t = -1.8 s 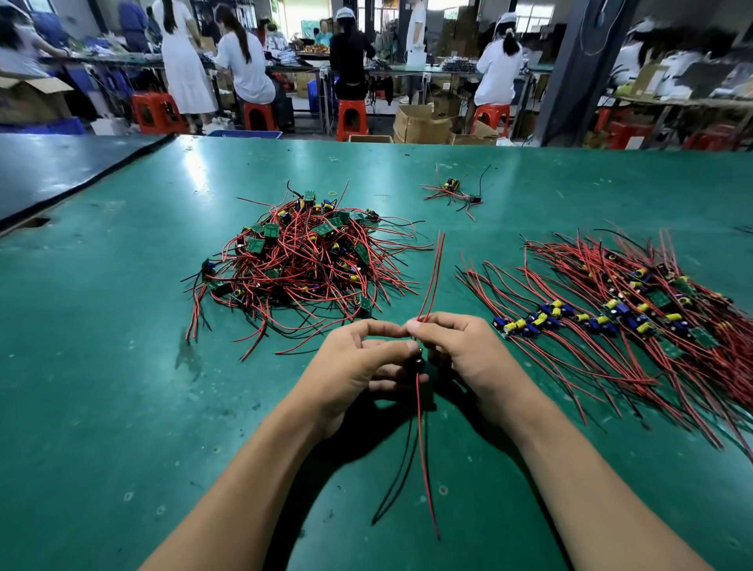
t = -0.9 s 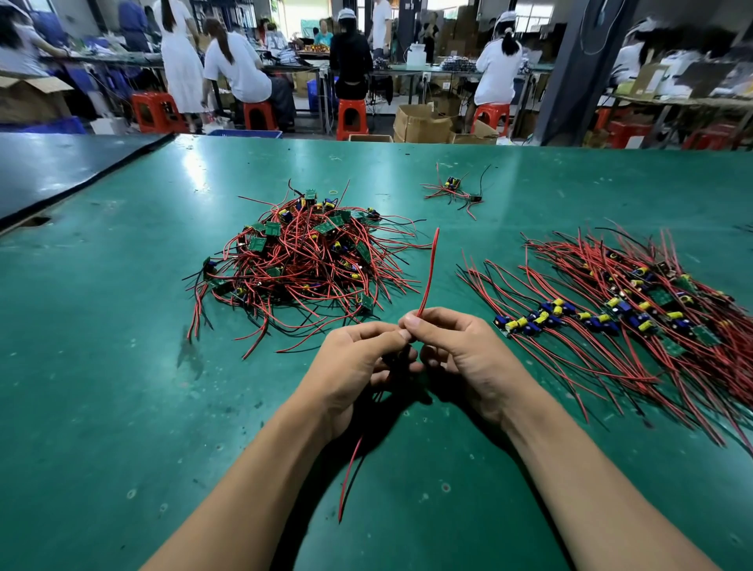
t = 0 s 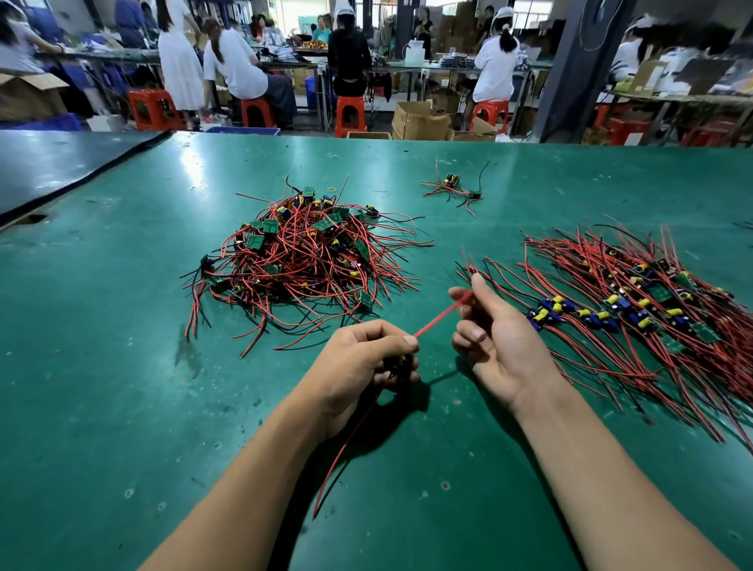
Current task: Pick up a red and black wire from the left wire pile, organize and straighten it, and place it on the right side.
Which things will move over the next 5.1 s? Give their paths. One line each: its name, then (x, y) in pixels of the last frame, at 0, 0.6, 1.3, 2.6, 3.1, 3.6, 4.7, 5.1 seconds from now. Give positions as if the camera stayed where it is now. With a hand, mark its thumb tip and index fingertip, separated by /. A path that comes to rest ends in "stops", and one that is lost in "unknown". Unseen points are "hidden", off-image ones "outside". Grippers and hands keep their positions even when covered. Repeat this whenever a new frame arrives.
small circuit board with red and black wires: (399, 365) (409, 370) (402, 336) hidden (502, 321) stops
small circuit board with red and black wires: (362, 307) (362, 307) hidden (375, 316) (428, 335) (436, 299) (411, 331) (420, 336)
left hand: (414, 344)/(411, 348) (427, 351)/(422, 355) (364, 285)/(404, 310) (359, 321)/(353, 316) (420, 322)/(416, 326) (404, 321)/(410, 326) (416, 329)/(413, 339) (416, 325)/(420, 345)
right hand: (464, 274)/(443, 296) (468, 286)/(454, 297) (448, 280)/(431, 304) (439, 330)/(454, 301) (408, 339)/(405, 308) (437, 276)/(428, 292) (405, 301)/(404, 320) (420, 299)/(420, 303)

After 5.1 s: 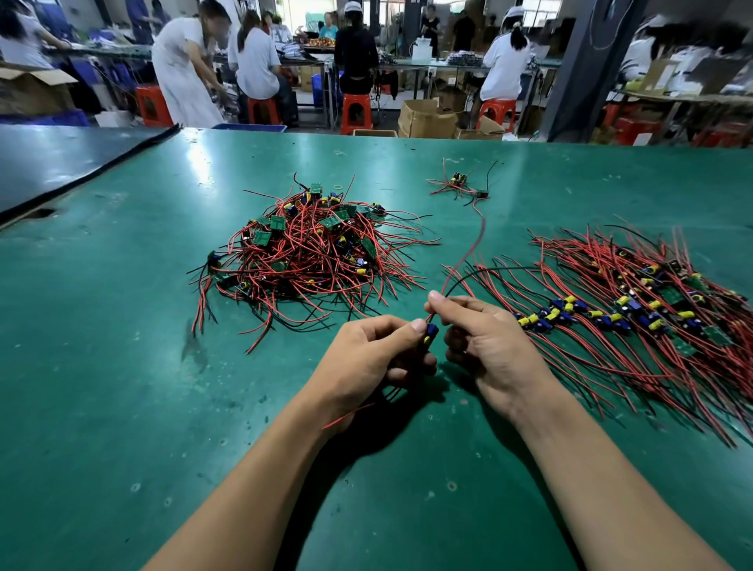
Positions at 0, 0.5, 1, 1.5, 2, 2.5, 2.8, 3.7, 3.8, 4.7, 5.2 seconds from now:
small circuit board with red and black wires: (428, 334) (436, 341) (416, 349) (412, 353) (412, 356) (397, 352) (391, 349) (404, 352) (404, 353) (412, 320) (394, 286)
left hand: (424, 324)/(428, 344) (431, 334)/(442, 340) (419, 331)/(430, 339) (422, 335)/(426, 345) (423, 341)/(428, 350) (411, 336)/(414, 344) (404, 332)/(409, 341) (413, 338)/(417, 347) (415, 339)/(418, 347) (407, 314)/(418, 306) (400, 300)/(397, 281)
right hand: (428, 297)/(427, 302) (421, 304)/(436, 322) (412, 323)/(401, 318) (431, 301)/(454, 313) (464, 285)/(457, 301) (477, 281)/(470, 295) (482, 275)/(469, 284) (456, 288)/(462, 310) (464, 285)/(471, 310) (446, 295)/(436, 306) (411, 295)/(409, 317)

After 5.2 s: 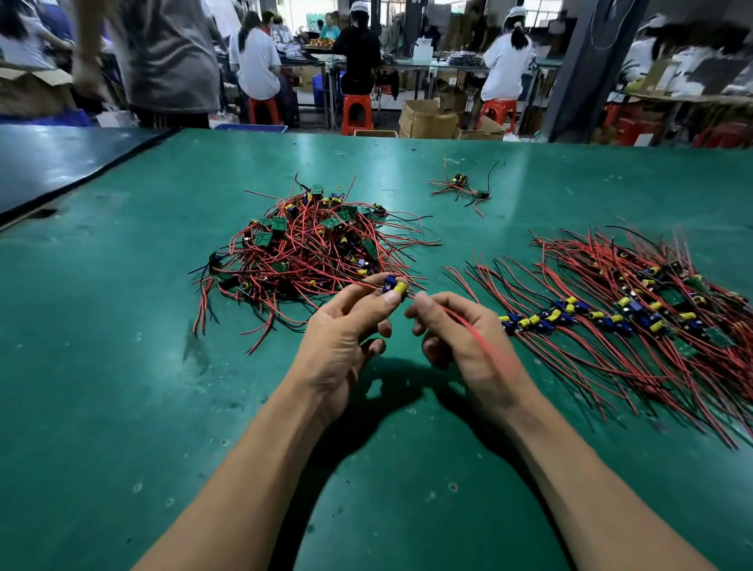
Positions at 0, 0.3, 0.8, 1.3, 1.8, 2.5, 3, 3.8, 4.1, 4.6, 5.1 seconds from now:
small circuit board with red and black wires: (394, 287) (414, 279) (424, 337) (415, 352) (410, 362) (413, 376) (414, 384) (408, 376) (409, 377) (412, 383) (409, 343)
left hand: (400, 301)/(397, 282) (405, 308)/(405, 290) (426, 325)/(442, 339) (416, 339)/(428, 342) (419, 349)/(427, 360) (430, 362)/(438, 376) (428, 370)/(438, 386) (423, 360)/(432, 376) (423, 361)/(434, 379) (424, 369)/(436, 382) (385, 295)/(422, 334)
right hand: (411, 296)/(409, 317) (440, 283)/(430, 305) (416, 304)/(429, 321) (409, 323)/(396, 326) (422, 306)/(416, 327) (478, 280)/(474, 302) (478, 281)/(485, 305) (448, 292)/(438, 317) (470, 282)/(452, 308) (483, 281)/(487, 305) (494, 261)/(448, 296)

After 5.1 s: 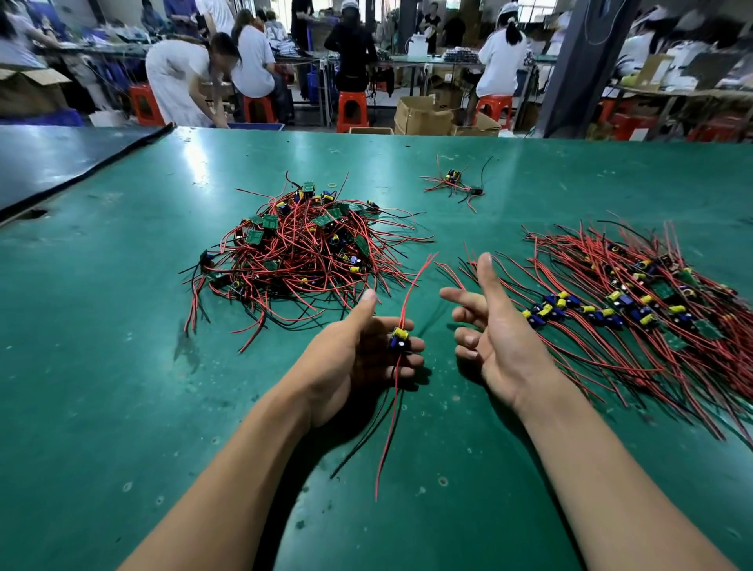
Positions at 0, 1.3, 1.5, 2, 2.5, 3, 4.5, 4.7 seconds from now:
small circuit board with red and black wires: (400, 340) hidden hidden hidden (484, 317) stops
small circuit board with red and black wires: hidden hidden hidden (363, 293) (386, 321) (372, 320) (386, 353) (388, 354)
left hand: (375, 292)/(413, 330) (366, 318)/(356, 280) (365, 312)/(358, 285) (391, 313)/(394, 325) (423, 349)/(431, 347) (380, 298)/(386, 315) (395, 342)/(401, 341) (400, 339)/(410, 343)
right hand: (483, 257)/(439, 292) (427, 324)/(451, 295) (420, 325)/(445, 292) (416, 322)/(420, 304) (398, 335)/(394, 321) (382, 339)/(375, 312) (385, 319)/(391, 324) (388, 316)/(397, 324)

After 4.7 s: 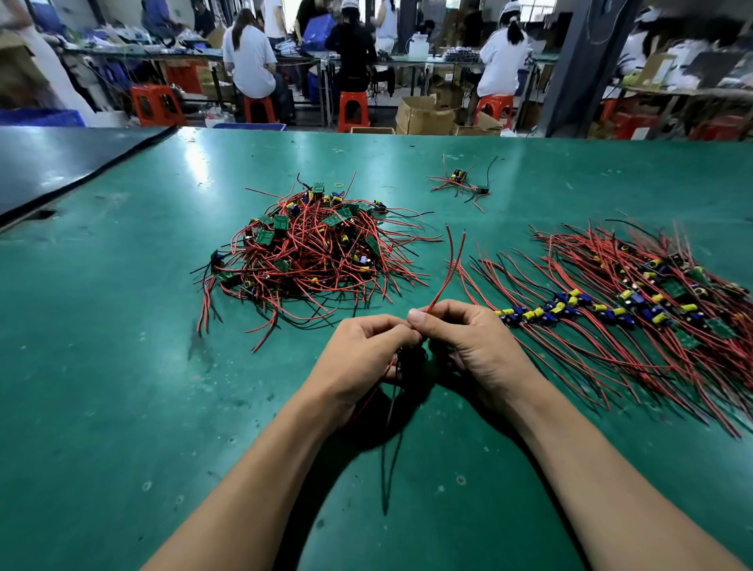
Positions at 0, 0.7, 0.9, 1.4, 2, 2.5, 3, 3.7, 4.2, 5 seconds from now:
small circuit board with red and black wires: (404, 353) (406, 358) (411, 364) (401, 369) (397, 360) (403, 366) (405, 360) (391, 305) (410, 290) (406, 329)
left hand: (414, 339)/(425, 342) (425, 346)/(429, 350) (427, 351)/(431, 357) (427, 355)/(423, 363) (419, 342)/(419, 350) (426, 349)/(427, 358) (422, 330)/(427, 351) (386, 298)/(391, 288) (392, 314)/(397, 279) (404, 304)/(427, 335)
right hand: (404, 315)/(412, 324) (445, 287)/(446, 300) (468, 277)/(461, 293) (488, 265)/(474, 290) (426, 294)/(417, 319) (473, 276)/(459, 297) (495, 267)/(470, 286) (379, 354)/(393, 351) (435, 277)/(434, 307) (422, 296)/(417, 297)

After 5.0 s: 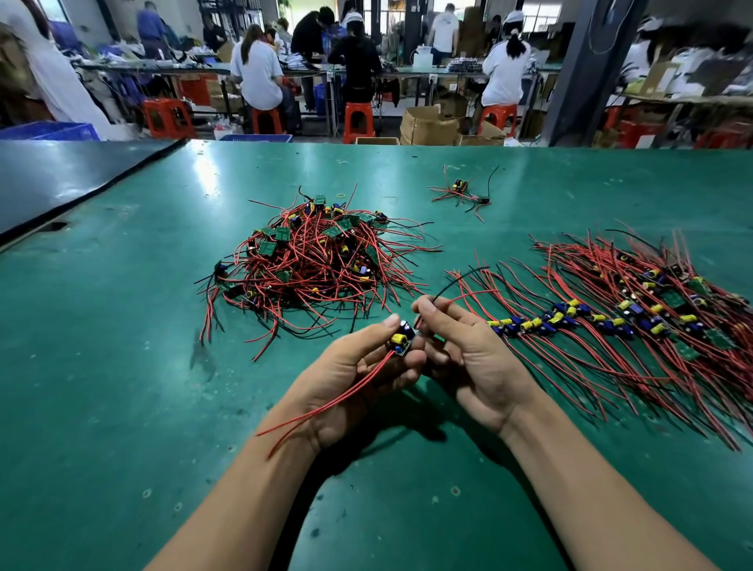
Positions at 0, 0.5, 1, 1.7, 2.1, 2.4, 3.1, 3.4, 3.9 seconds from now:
small circuit board with red and black wires: (401, 339) (423, 369) (404, 375) (413, 392) (408, 393) (407, 390) (406, 388) (403, 397) (413, 355)
left hand: (400, 314)/(421, 345) (430, 340)/(433, 355) (416, 349)/(417, 361) (428, 373)/(430, 385) (423, 374)/(426, 385) (422, 369)/(427, 378) (422, 372)/(430, 382) (421, 378)/(429, 387) (380, 302)/(413, 333)
right hand: (416, 307)/(412, 308) (411, 318)/(398, 324) (402, 332)/(397, 347) (454, 301)/(456, 303) (475, 283)/(474, 311) (462, 282)/(463, 304) (445, 298)/(434, 318) (472, 286)/(463, 314) (444, 289)/(428, 312)

